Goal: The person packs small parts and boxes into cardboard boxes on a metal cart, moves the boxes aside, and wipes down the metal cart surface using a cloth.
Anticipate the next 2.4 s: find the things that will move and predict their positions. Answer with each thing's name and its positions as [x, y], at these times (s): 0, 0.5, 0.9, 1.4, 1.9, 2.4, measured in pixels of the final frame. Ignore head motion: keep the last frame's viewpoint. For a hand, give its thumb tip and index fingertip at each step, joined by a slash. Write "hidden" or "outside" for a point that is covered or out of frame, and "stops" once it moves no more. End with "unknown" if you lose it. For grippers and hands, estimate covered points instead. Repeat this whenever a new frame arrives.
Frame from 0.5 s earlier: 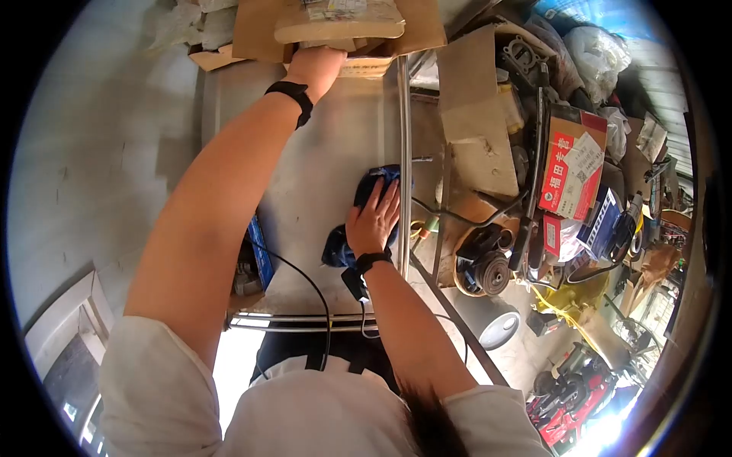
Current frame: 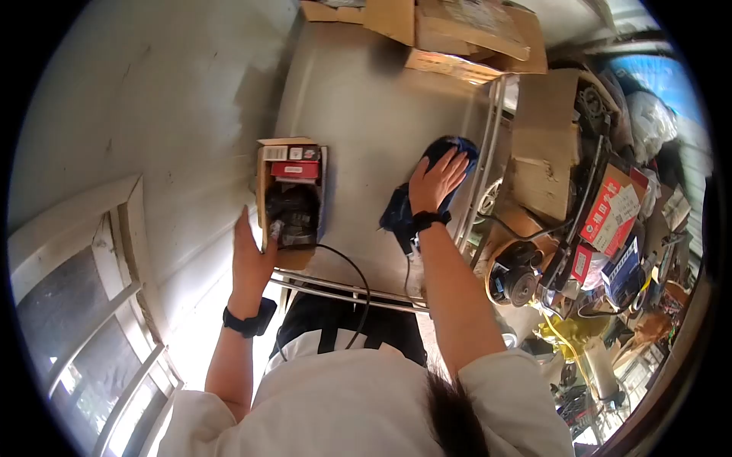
dark blue cloth: [430, 186] [366, 108] [327, 131] [335, 90] [335, 214] [400, 148]
small open blue-sided box of parts: [292, 202] [297, 198] [301, 207] [308, 225] [241, 253] [279, 188]
left hand: [270, 237]/[244, 207] [269, 219]/[258, 200] [269, 223]/[261, 197] [271, 250]/[263, 221] [233, 303]/[232, 277] [270, 236]/[268, 213]
right hand: [426, 159]/[456, 149] [344, 95]/[357, 64] [310, 142]/[285, 130] [312, 85]/[309, 58] [312, 242]/[291, 231] [394, 133]/[405, 108]

